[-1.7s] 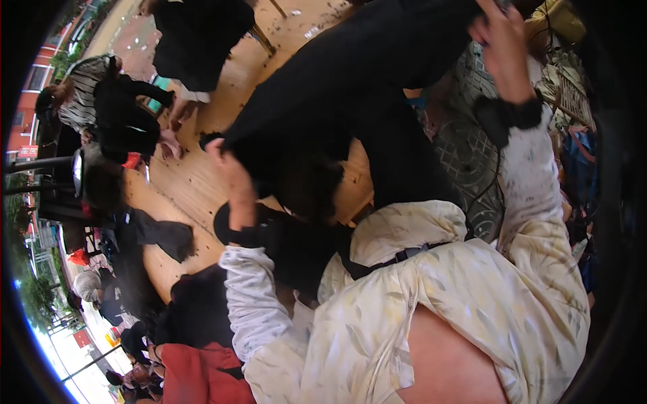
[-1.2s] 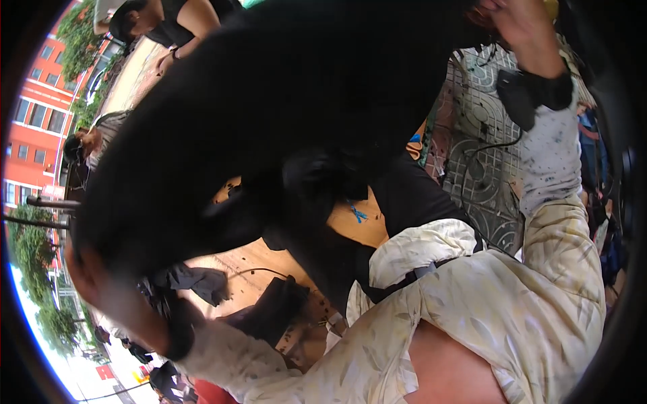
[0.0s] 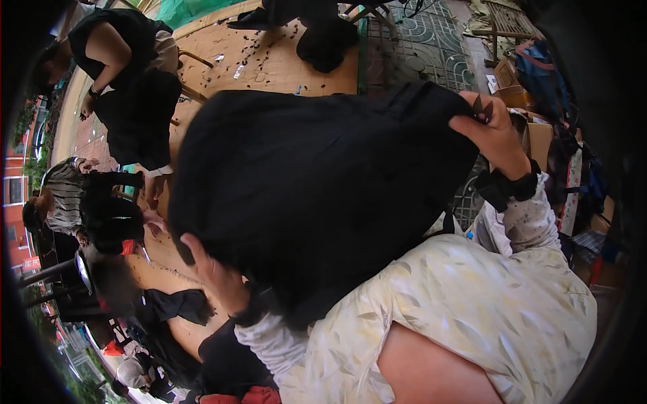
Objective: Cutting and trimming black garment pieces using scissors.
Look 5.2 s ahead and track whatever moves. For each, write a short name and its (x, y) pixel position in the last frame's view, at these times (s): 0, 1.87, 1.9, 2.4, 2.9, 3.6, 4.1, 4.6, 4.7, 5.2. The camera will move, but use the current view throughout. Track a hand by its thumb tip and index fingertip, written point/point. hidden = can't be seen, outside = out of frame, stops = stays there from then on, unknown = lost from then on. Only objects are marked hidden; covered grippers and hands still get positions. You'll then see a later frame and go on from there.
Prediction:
black trousers: (308, 192) (311, 178) (311, 178) (320, 160) (318, 167) (313, 193) (260, 178) (263, 175) (265, 170) (273, 176)
small purple thread snips: (482, 112) (335, 87) (335, 89) (345, 91) (328, 133) (325, 158) (336, 156) (349, 136) (356, 133) (347, 142)
left hand: (197, 234)/(193, 220) (215, 158)/(206, 137) (222, 156)/(212, 133) (276, 138)/(267, 122) (292, 120)/(291, 107) (303, 149)/(303, 143) (314, 148)/(313, 146) (316, 149)/(312, 146) (317, 149)/(313, 147) (303, 142)/(304, 140)
right hand: (446, 121)/(445, 110) (322, 100)/(317, 91) (321, 97)/(318, 89) (328, 97)/(331, 109) (321, 134)/(323, 123) (324, 164)/(326, 154) (331, 170)/(331, 161) (343, 121)/(333, 139) (350, 116)/(339, 138) (342, 126)/(335, 150)

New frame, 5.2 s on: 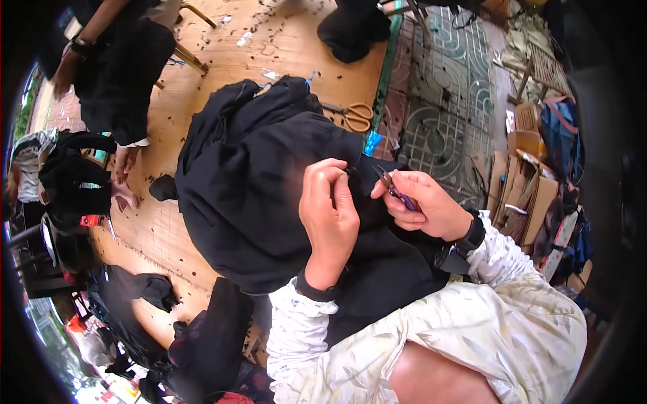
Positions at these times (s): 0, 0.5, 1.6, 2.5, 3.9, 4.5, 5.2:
black trousers: (293, 212) (301, 216) (307, 220) (321, 228) (316, 232) (327, 234) (328, 232)
small purple thread snips: (396, 192) (378, 200) (378, 191) (422, 149) (385, 118) (394, 146) (336, 166)
left hand: (340, 176)/(344, 175) (343, 184)/(344, 181) (346, 183)/(347, 178) (196, 188)/(183, 173) (210, 226)/(196, 216) (302, 195)/(294, 187) (302, 184)/(300, 179)
right hand: (396, 171)/(377, 195) (377, 182)/(369, 213) (376, 174)/(366, 199) (393, 162)/(389, 147) (371, 119)/(367, 132) (382, 151)/(378, 155) (333, 175)/(341, 161)

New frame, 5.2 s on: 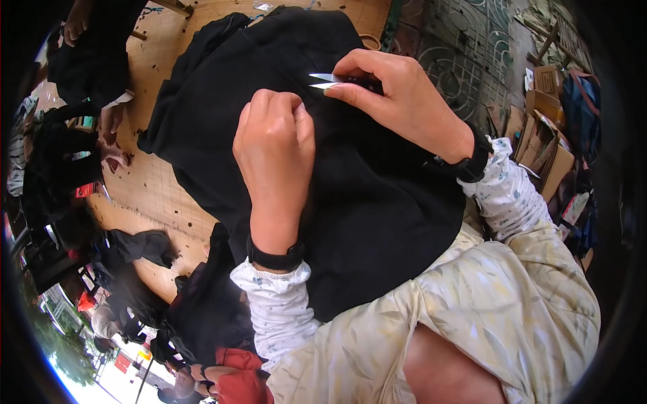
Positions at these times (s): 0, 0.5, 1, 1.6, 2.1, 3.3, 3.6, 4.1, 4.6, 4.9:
black trousers: (329, 167) (326, 173) (319, 178) (321, 179) (319, 177) (320, 179) stops
small purple thread snips: (339, 82) (339, 93) (329, 96) (332, 88) (330, 94) (323, 108) (317, 110) (327, 98) (329, 95) (317, 108)
left hand: (294, 106)/(292, 101) (299, 112)/(294, 110) (282, 109)/(277, 103) (288, 118)/(282, 107) (292, 115)/(282, 103) (289, 108)/(290, 112) (286, 108)/(289, 111) (274, 108)/(277, 104) (292, 110)/(288, 115) (285, 111)/(286, 113)
right hand: (336, 93)/(346, 76) (337, 107)/(352, 87) (333, 109)/(338, 89) (330, 99)/(343, 81) (329, 104)/(338, 84) (333, 119)/(348, 109) (327, 116)/(344, 108) (326, 105)/(340, 96) (331, 100)/(336, 86) (327, 115)/(343, 105)

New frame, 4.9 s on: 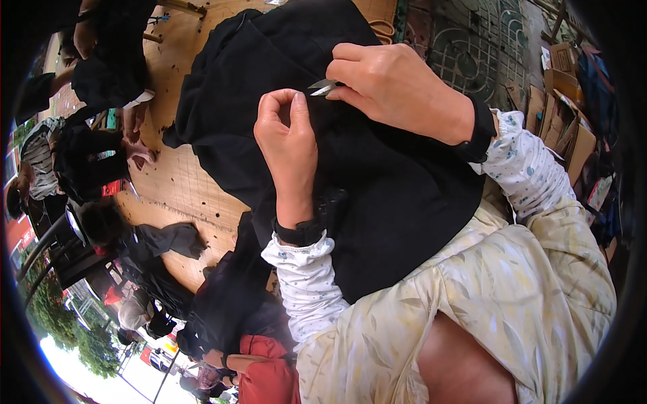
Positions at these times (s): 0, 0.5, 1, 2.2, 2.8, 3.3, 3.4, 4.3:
black trousers: (339, 162) (342, 165) (307, 135) (294, 126) (272, 118) (279, 119) (282, 121) (285, 146)
small purple thread snips: (328, 87) (323, 93) hidden (415, 4) (401, 23) (386, 43) (398, 58) (453, 104)
left hand: (299, 93)/(300, 95) (299, 94)/(302, 97) (232, 136)/(237, 141) (229, 144)/(249, 143) (173, 143)/(184, 148) (228, 187)/(241, 196) (236, 190)/(245, 190) (372, 204)/(367, 172)
right hand: (338, 93)/(352, 82) (339, 91)/(352, 86) (368, 48)/(369, 42) (403, 12)/(400, 15) (330, 5)/(327, 3) (372, 52)/(376, 70) (387, 80)/(389, 83) (440, 124)/(446, 123)

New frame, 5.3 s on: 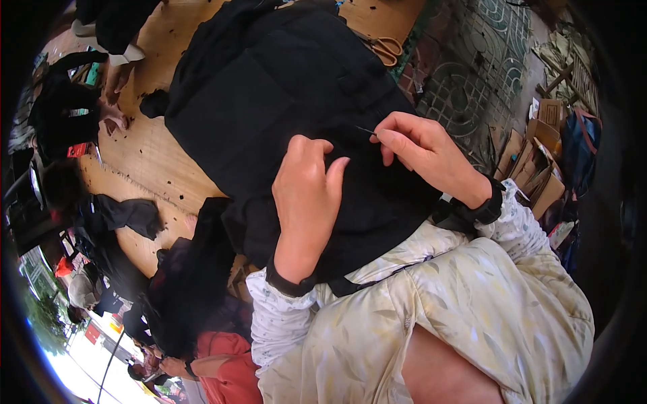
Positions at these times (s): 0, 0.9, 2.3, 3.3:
black trousers: (308, 126) (313, 136) (302, 139) (317, 141)
small purple thread snips: (371, 132) (372, 137) (335, 146) (386, 93)
left hand: (336, 160)/(326, 149) (319, 163)/(312, 154) (311, 157)/(313, 157) (309, 161)/(307, 152)
right hand: (383, 134)/(377, 142) (382, 143)/(378, 144) (349, 154)/(360, 147) (392, 86)/(373, 96)

